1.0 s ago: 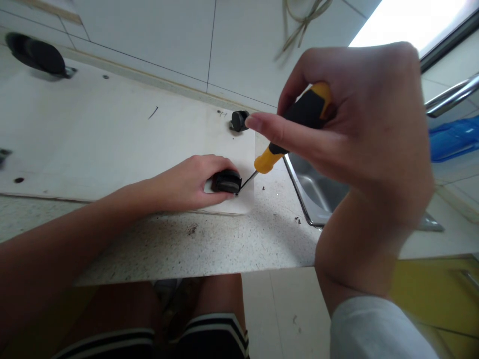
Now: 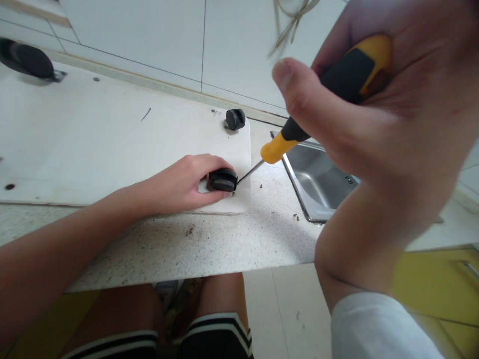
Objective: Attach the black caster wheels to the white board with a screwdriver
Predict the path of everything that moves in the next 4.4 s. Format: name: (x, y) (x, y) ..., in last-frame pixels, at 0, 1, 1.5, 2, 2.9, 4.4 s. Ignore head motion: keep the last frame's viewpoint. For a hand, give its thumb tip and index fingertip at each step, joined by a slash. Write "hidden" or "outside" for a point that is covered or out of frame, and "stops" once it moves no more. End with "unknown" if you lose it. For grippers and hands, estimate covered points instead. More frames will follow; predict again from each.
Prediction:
yellow and black screwdriver: (301, 124) (318, 201) (321, 217) (307, 216) (309, 216) hidden
left hand: (228, 192)/(232, 177) (228, 194)/(234, 171) (231, 208)/(238, 169) (235, 218)/(240, 157) (236, 212)/(237, 153) unknown

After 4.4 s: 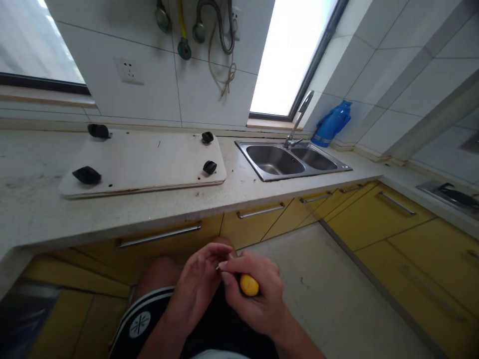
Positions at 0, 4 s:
yellow and black screwdriver: (244, 281) (266, 152)
left hand: (205, 252)/(226, 250) (216, 174)/(216, 159)
right hand: (225, 276)/(221, 273) (305, 127)/(297, 150)

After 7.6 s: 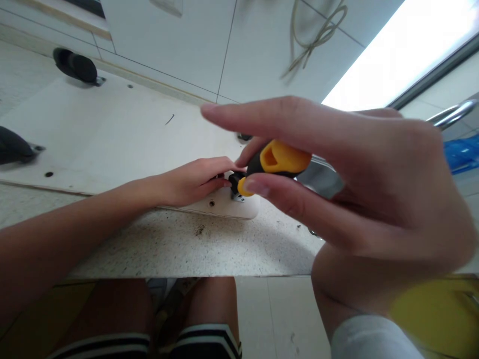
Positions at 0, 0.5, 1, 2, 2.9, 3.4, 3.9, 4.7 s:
yellow and black screwdriver: (263, 166) (267, 165) (273, 166) (282, 165) (287, 178) (282, 195) (284, 196) (298, 163)
right hand: (246, 178)/(212, 121) (254, 188)/(227, 153) (257, 178)/(253, 150) (265, 166)/(261, 141) (262, 190)/(250, 147) (263, 211)/(263, 168) (259, 226)/(262, 187) (270, 135)/(295, 161)

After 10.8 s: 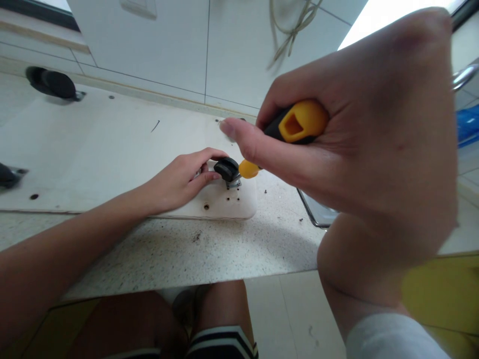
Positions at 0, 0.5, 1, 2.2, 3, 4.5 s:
yellow and black screwdriver: (272, 137) (274, 135) (262, 138) (266, 143) (269, 150) (255, 142)
left hand: (221, 173)/(227, 163) (219, 173)/(228, 163) (218, 173)/(229, 163) (222, 175)/(229, 163) (221, 176)/(229, 163) (220, 174)/(237, 164)
right hand: (223, 124)/(266, 147) (223, 118)/(274, 144) (211, 133)/(257, 139) (250, 145)/(267, 116) (241, 153)/(259, 116) (234, 163)/(233, 118)

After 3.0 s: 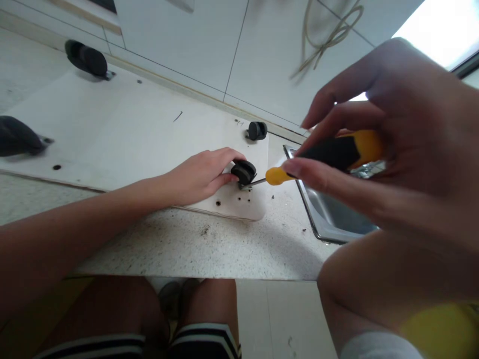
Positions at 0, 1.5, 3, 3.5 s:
yellow and black screwdriver: (311, 160) (302, 150) (295, 143) hidden
right hand: (282, 158)/(305, 126) (277, 166)/(282, 124) (267, 122)/(286, 129) unknown

